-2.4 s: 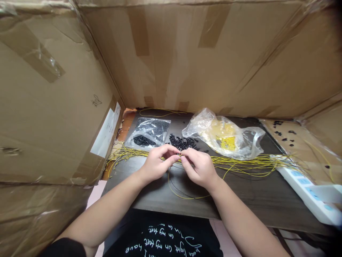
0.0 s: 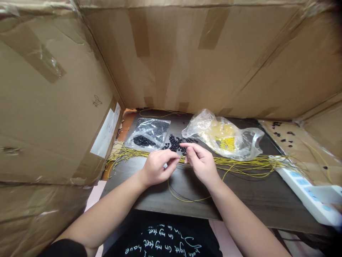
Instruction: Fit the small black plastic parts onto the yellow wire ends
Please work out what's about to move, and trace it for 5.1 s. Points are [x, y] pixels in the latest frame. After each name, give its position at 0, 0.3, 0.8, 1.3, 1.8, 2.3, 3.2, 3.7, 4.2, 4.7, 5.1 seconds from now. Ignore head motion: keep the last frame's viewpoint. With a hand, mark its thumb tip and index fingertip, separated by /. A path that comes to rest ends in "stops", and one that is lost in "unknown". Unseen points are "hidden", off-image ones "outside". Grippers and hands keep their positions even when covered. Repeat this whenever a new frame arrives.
thin yellow wire: [188, 201] [189, 200] [189, 198] [188, 198] [188, 198] [189, 198] [190, 200] [194, 196] [193, 196] [201, 194] [199, 194]
left hand: [177, 161]/[179, 161] [176, 160]/[178, 160] [175, 161]/[178, 160] [176, 161]/[178, 160] [176, 160]/[178, 158] [179, 158]/[176, 153] [177, 157]/[175, 159] [171, 145]/[170, 141] [173, 147]/[172, 144] [165, 139]/[164, 136] [165, 139]/[165, 137]
right hand: [188, 148]/[180, 148] [188, 150]/[185, 148] [183, 155]/[179, 153] [182, 156]/[178, 153] [181, 157]/[177, 154] [181, 157]/[179, 154] [177, 155]/[179, 158] [167, 159]/[169, 164] [165, 161]/[168, 167] [206, 134]/[204, 136] [194, 147]/[190, 146]

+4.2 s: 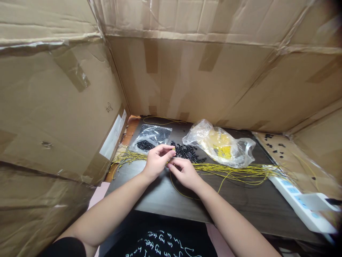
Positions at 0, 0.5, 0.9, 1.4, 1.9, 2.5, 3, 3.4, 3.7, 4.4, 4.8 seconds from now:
thin yellow wire: [192, 198] [200, 196] [198, 196] [194, 196] [192, 196] [192, 196] [192, 196] [191, 196] [192, 202] [191, 204] [191, 205]
left hand: [176, 151]/[174, 149] [169, 143]/[167, 142] [168, 144]/[167, 142] [168, 144]/[168, 142] [171, 147]/[171, 145] [174, 149]/[173, 145] [174, 150]/[174, 147] [174, 150]/[174, 148] [176, 152]/[175, 150] [178, 153]/[175, 151] [177, 153]/[175, 153]
right hand: [168, 164]/[169, 171] [205, 142]/[203, 143] [194, 153]/[190, 153] [177, 153]/[177, 153] [178, 154]/[177, 154] [179, 153]/[177, 154] [179, 153]/[175, 154] [179, 151]/[177, 153] stops

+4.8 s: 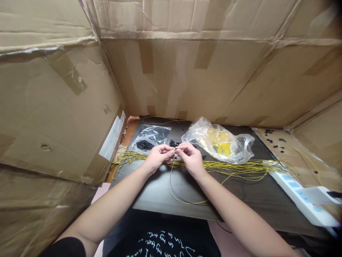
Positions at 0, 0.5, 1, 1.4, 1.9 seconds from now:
right hand: [176, 150]/[176, 150] [179, 149]/[178, 148] [177, 149]/[175, 149] [177, 149]/[175, 151] [177, 151]/[179, 157]

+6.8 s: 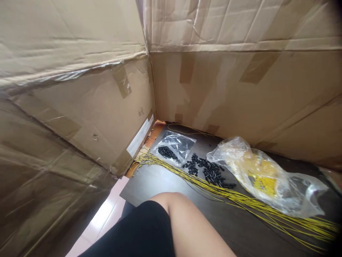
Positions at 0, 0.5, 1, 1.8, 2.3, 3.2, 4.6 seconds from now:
thin yellow wire: hidden hidden hidden hidden [223, 196] [227, 199] [234, 177]

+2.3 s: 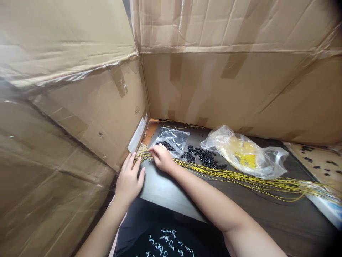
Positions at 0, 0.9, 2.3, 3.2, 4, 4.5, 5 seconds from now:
thin yellow wire: [219, 173] [222, 175] [225, 157] [249, 167] [257, 179] [221, 204] [207, 190]
left hand: [145, 169]/[143, 157] [148, 149]/[150, 148] unknown
right hand: [151, 152]/[148, 153] [149, 155]/[146, 147] [245, 162]/[242, 159] unknown

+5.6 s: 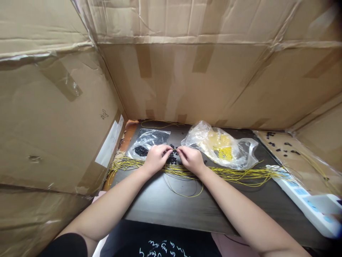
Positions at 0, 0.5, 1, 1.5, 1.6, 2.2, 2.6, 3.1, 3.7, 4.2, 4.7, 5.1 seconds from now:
thin yellow wire: [186, 196] [186, 198] [186, 196] [186, 199] [185, 200] [185, 203] [185, 203] [185, 202] [185, 202] [184, 204] stops

